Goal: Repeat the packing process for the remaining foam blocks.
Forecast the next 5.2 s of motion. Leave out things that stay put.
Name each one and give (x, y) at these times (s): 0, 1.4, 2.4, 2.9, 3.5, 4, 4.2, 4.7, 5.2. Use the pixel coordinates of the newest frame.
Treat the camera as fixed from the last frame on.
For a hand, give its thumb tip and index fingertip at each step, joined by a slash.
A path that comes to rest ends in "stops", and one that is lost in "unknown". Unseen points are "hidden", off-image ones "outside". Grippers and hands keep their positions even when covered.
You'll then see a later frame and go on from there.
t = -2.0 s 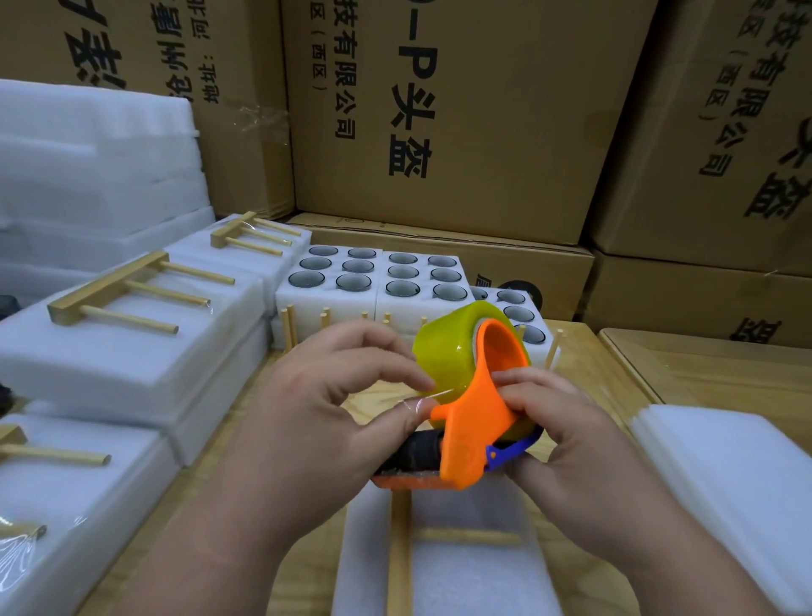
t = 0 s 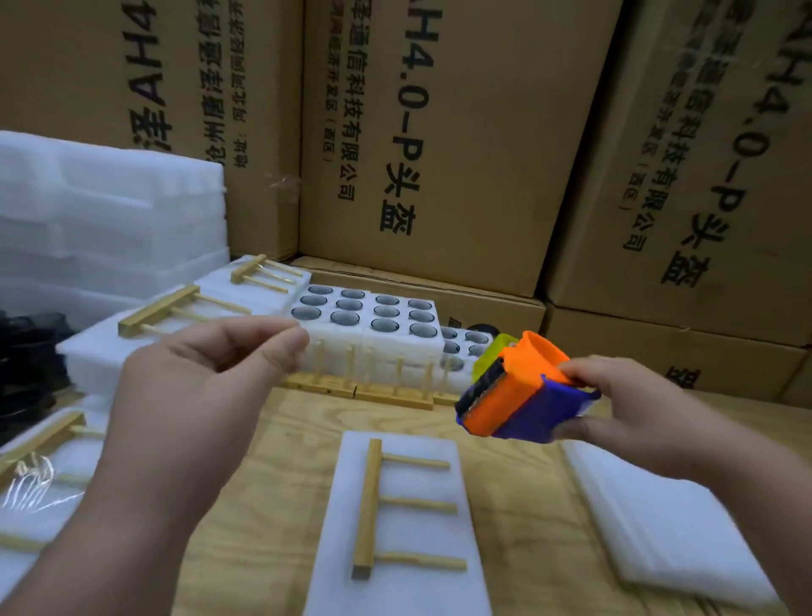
orange and blue tape dispenser: (523, 391) (462, 403) (496, 502) (497, 499) (506, 506) (503, 530) (504, 530) (570, 539) (578, 573)
covered white foam block: (400, 533) (400, 533) (409, 580) (415, 566) (388, 554) (372, 563) (371, 562) (375, 558) (380, 558)
wooden three-peg rack: (393, 505) (393, 505) (399, 502) (383, 457) (380, 478) (381, 458) (382, 458) (394, 475) (395, 469)
left hand: (313, 334)/(308, 339) (305, 531)/(302, 518) (414, 523)/(384, 438) (484, 565)/(423, 444) (491, 570)/(434, 422) (501, 584)/(433, 416) (496, 584)/(425, 430) (474, 569)/(436, 451) (481, 571)/(472, 476)
right hand: (549, 436)/(542, 401) (405, 353)/(465, 365) (469, 447)/(483, 460) (529, 544)/(486, 443) (528, 537)/(485, 444) (530, 562)/(495, 467) (538, 565)/(493, 476) (615, 578)/(556, 489) (612, 609)/(551, 519)

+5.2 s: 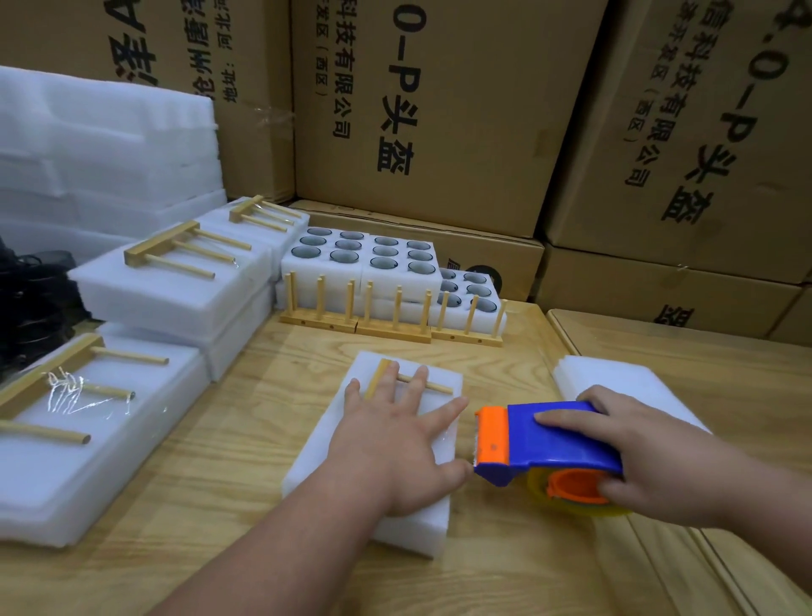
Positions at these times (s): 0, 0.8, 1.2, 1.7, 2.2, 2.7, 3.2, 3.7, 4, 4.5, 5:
orange and blue tape dispenser: (552, 451) (545, 441) (542, 452) (536, 386) (496, 379) (519, 397) stops
covered white foam block: (381, 457) (379, 457) (381, 455) (382, 455) (378, 455) (380, 451) (380, 453) (396, 466) (385, 453) (394, 445) (391, 427)
wooden three-peg rack: (393, 384) (387, 384) (385, 383) (387, 384) (386, 383) (386, 383) (385, 384) (421, 456) (387, 414) (409, 403) (401, 382)
left hand: (470, 461)/(464, 388) (481, 471)/(459, 395) (478, 468)/(457, 396) (476, 465)/(458, 394) (475, 466)/(457, 395) (474, 469)/(461, 393) (474, 475)/(462, 391) (462, 383)/(443, 331) (353, 375)/(336, 389) (352, 388)/(371, 407) (355, 420)/(341, 413)
right hand: (582, 485)/(532, 415) (531, 431)/(475, 408) (538, 440)/(481, 432) (505, 368)/(510, 339) (496, 409)/(503, 371) (472, 412)/(458, 425) (474, 400)/(467, 397) (470, 420)/(469, 419) (470, 425)/(465, 421) (477, 426)/(470, 429) (466, 430)/(463, 438)

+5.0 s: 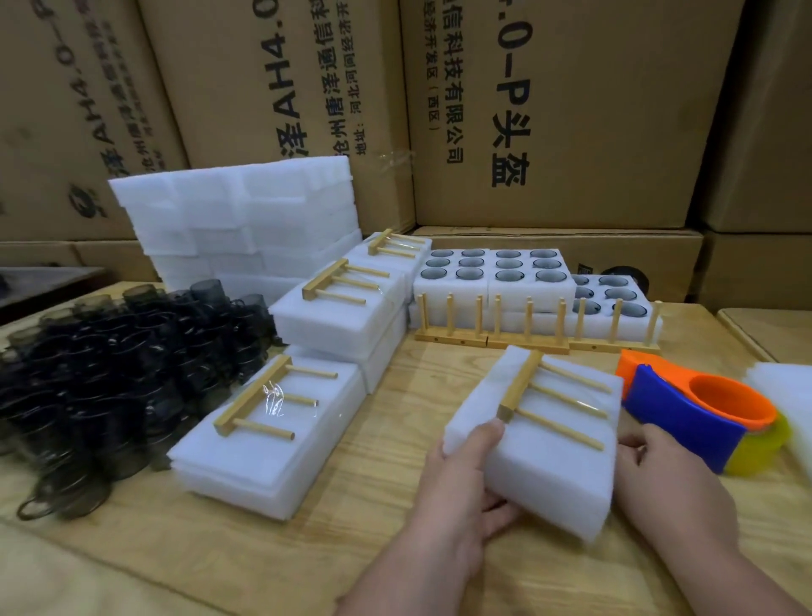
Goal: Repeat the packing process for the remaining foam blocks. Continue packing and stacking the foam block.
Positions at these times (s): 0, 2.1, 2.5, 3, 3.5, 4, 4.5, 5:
covered white foam block: (539, 438) (317, 363) stops
wooden three-peg rack: (543, 394) (281, 342) stops
foam block with six glass cups: (529, 273) (529, 273) (529, 273) (529, 273) (517, 269) (519, 268) (540, 237) (545, 345)
left hand: (504, 428)/(487, 422) (415, 368)/(426, 369) (521, 465)/(506, 416) (517, 444)/(506, 394) (521, 443)/(508, 389) (526, 468)/(515, 455) (518, 444)/(504, 391) (501, 423)/(498, 402)
right hand: (626, 448)/(623, 456) (616, 445)/(616, 458) (598, 454)/(601, 461) (556, 448)/(558, 453) (525, 287)/(516, 266) (522, 289)/(508, 279) (549, 238)/(546, 224) (564, 361)/(547, 325)

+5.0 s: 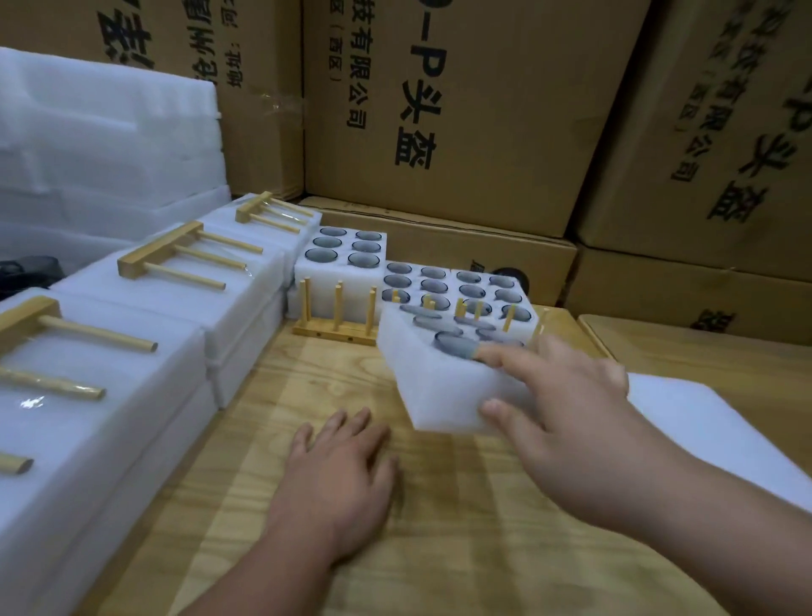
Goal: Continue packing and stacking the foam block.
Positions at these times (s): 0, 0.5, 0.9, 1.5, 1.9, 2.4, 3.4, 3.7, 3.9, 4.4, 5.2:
foam block with six glass cups: (454, 362) (460, 483) (467, 491) (460, 485) (472, 493) (485, 503) stops
thin white foam sheet: (710, 425) (710, 425) (710, 425) (710, 425) (710, 425) (710, 425) (716, 435) (717, 411) (719, 403) (667, 312) (486, 407)
left hand: (394, 447)/(391, 417) (362, 444)/(367, 452) (353, 445)/(366, 456) (365, 451)/(371, 461) (367, 450)/(385, 435) (357, 447)/(378, 436) (367, 447)/(383, 437) (364, 445)/(381, 432) (364, 445)/(381, 432) (363, 448)/(379, 438) (361, 446)/(376, 438)
right hand: (480, 389)/(463, 343) outside/(449, 588) (425, 467)/(422, 410) (402, 424)/(408, 380) (405, 498)/(404, 429) (677, 383)/(670, 374) (696, 421)/(768, 395) (737, 384)/(769, 351) (760, 357)/(765, 335) (705, 264)/(691, 242) (547, 370)/(544, 364)

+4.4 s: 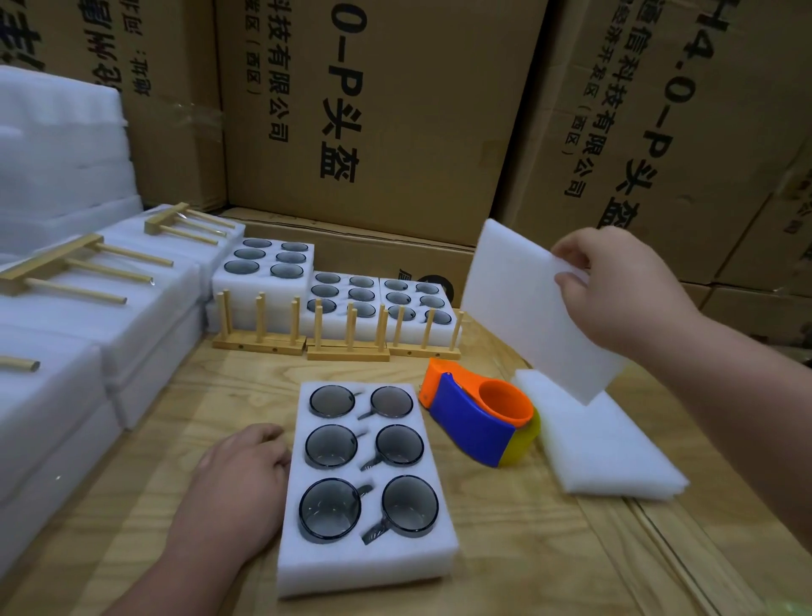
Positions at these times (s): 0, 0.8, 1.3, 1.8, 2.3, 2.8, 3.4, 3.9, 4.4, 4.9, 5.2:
foam block with six glass cups: (365, 478) (365, 478) (365, 478) (365, 478) (365, 478) (368, 519) (376, 513) stops
thin white foam sheet: (539, 309) (391, 404) (378, 447) (376, 465) (378, 465) (375, 467) stops
left hand: (280, 455)/(299, 444) (277, 453)/(296, 445) (276, 456)/(293, 444) (275, 454)/(295, 442) (266, 455)/(286, 465) (286, 439)/(280, 466) (260, 438)/(266, 470) (262, 438)/(263, 405) stops
right hand: (563, 268)/(554, 249) (446, 365)/(442, 360) (428, 424)/(423, 423) (427, 447)/(425, 440) (441, 414)/(426, 413) (418, 412)/(394, 405) (417, 416)/(403, 405) (393, 327)/(383, 326) (352, 319)/(344, 303) (356, 329)/(348, 334) (358, 315)/(350, 321)

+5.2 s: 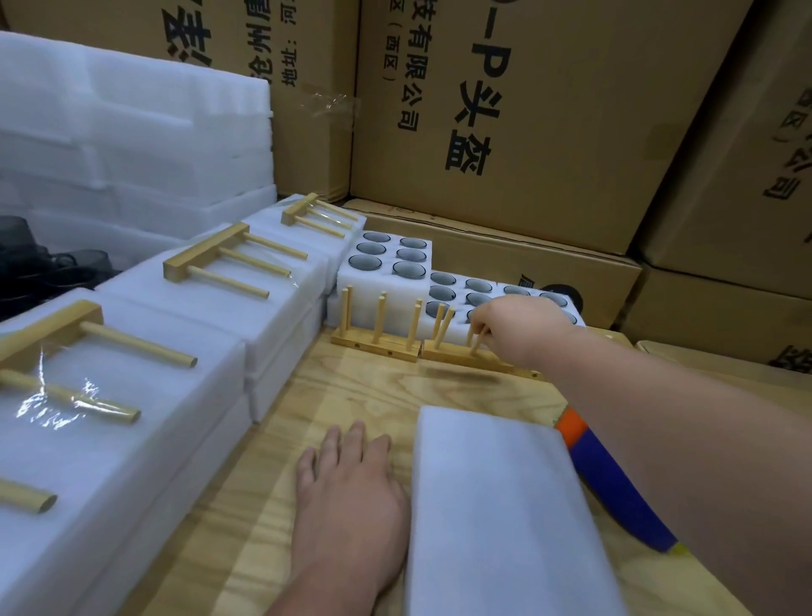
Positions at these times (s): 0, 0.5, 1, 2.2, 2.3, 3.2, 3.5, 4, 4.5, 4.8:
orange and blue tape dispenser: (612, 483) (612, 483) (612, 483) (612, 483) (612, 483) (630, 474) (628, 460) (677, 358) (644, 377) (673, 399)
wooden three-peg rack: (469, 345) (506, 319) (535, 388) (514, 509) (509, 507) (513, 530) stops
left hand: (385, 452)/(386, 415) (385, 459)/(387, 419) (385, 461)/(385, 421) (385, 463)/(387, 424) (384, 462)/(388, 423) (383, 463)/(386, 424) (384, 460)/(388, 422) (386, 455)/(389, 418) (384, 458)/(389, 426) (424, 368)/(443, 369)
right hand: (489, 330)/(477, 334) (530, 303)/(518, 304) (553, 372)/(557, 375) (509, 505)/(504, 492) (505, 495)/(500, 494) (616, 476)/(661, 486) (595, 488)/(639, 481) (700, 337)/(655, 336) (692, 356)/(634, 337) (726, 389)/(616, 370)

